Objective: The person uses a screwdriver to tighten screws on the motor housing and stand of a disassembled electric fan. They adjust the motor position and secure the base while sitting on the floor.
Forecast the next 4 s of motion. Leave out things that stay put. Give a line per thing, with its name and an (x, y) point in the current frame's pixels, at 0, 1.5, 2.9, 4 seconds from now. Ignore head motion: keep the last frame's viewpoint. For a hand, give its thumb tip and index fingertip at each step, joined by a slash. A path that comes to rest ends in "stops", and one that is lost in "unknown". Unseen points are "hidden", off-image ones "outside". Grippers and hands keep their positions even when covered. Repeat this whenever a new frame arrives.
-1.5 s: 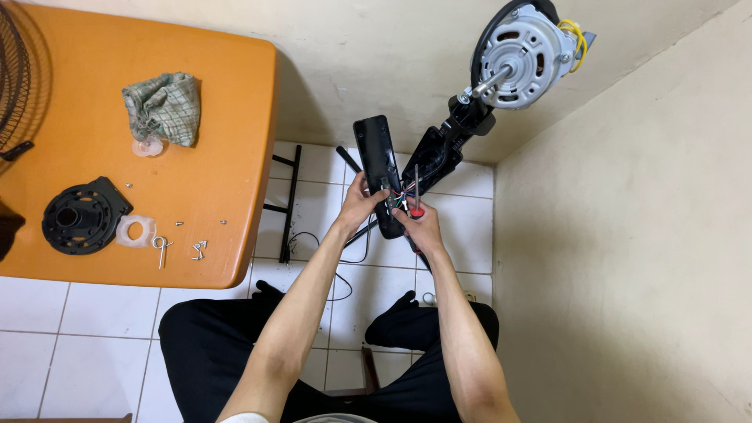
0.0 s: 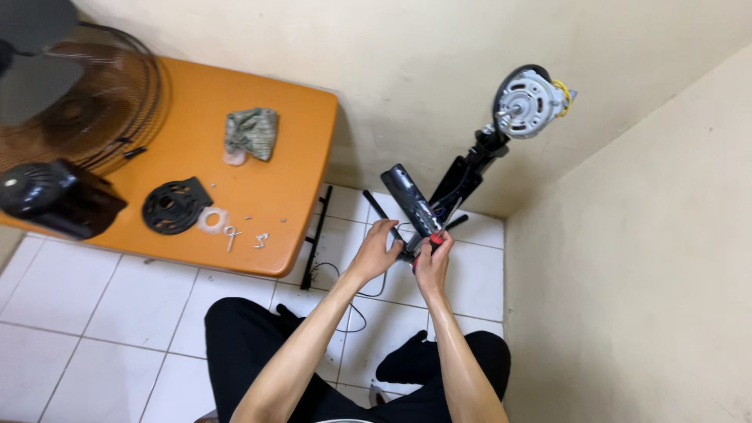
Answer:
red and black screwdriver: (432, 241) (303, 233) (378, 272) (429, 261)
small silver screw: (283, 220) hidden (367, 225) hidden
left hand: (400, 242)/(395, 221) (267, 225)/(267, 222) (359, 227)/(364, 219) (406, 224)/(406, 219)
right hand: (428, 239)/(439, 230) (302, 250)/(308, 232) (374, 289)/(380, 271) (422, 274)/(430, 258)

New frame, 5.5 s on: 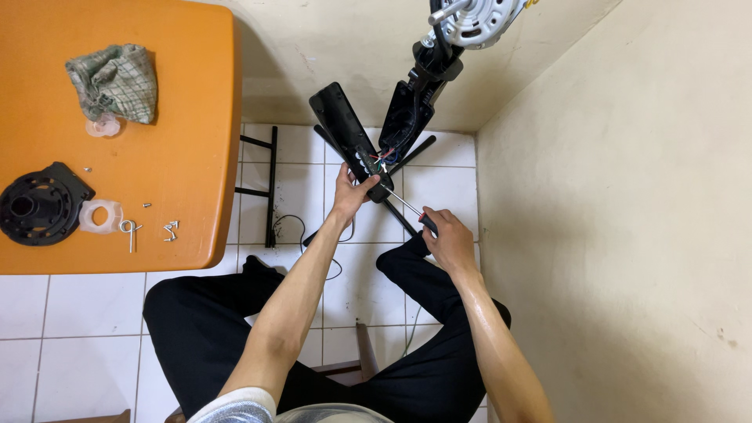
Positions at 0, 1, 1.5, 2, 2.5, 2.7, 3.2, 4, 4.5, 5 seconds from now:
long black switch panel cover: (350, 139) (361, 142) (366, 140) (365, 137) (372, 130) (364, 131) (374, 132) stops
left hand: (377, 178)/(361, 159) (377, 181)/(365, 163) (372, 176)/(363, 160) (369, 188)/(361, 159) stops
right hand: (427, 228)/(425, 209) (429, 218)/(428, 205) (427, 218)/(430, 200) (425, 221)/(433, 206) (422, 225)/(427, 208) (423, 215)/(427, 201) (423, 209)/(429, 199) (421, 222)/(427, 207) stops

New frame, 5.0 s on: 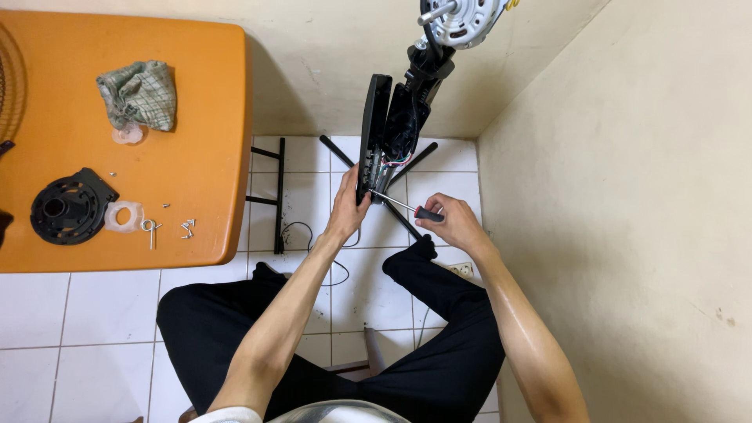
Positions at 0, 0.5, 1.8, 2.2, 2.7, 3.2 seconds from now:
right hand: (416, 220)/(427, 211) (418, 218)/(425, 210) (428, 228)/(424, 210) (426, 225)/(426, 219) (431, 224)/(428, 214) (427, 231)/(432, 221)

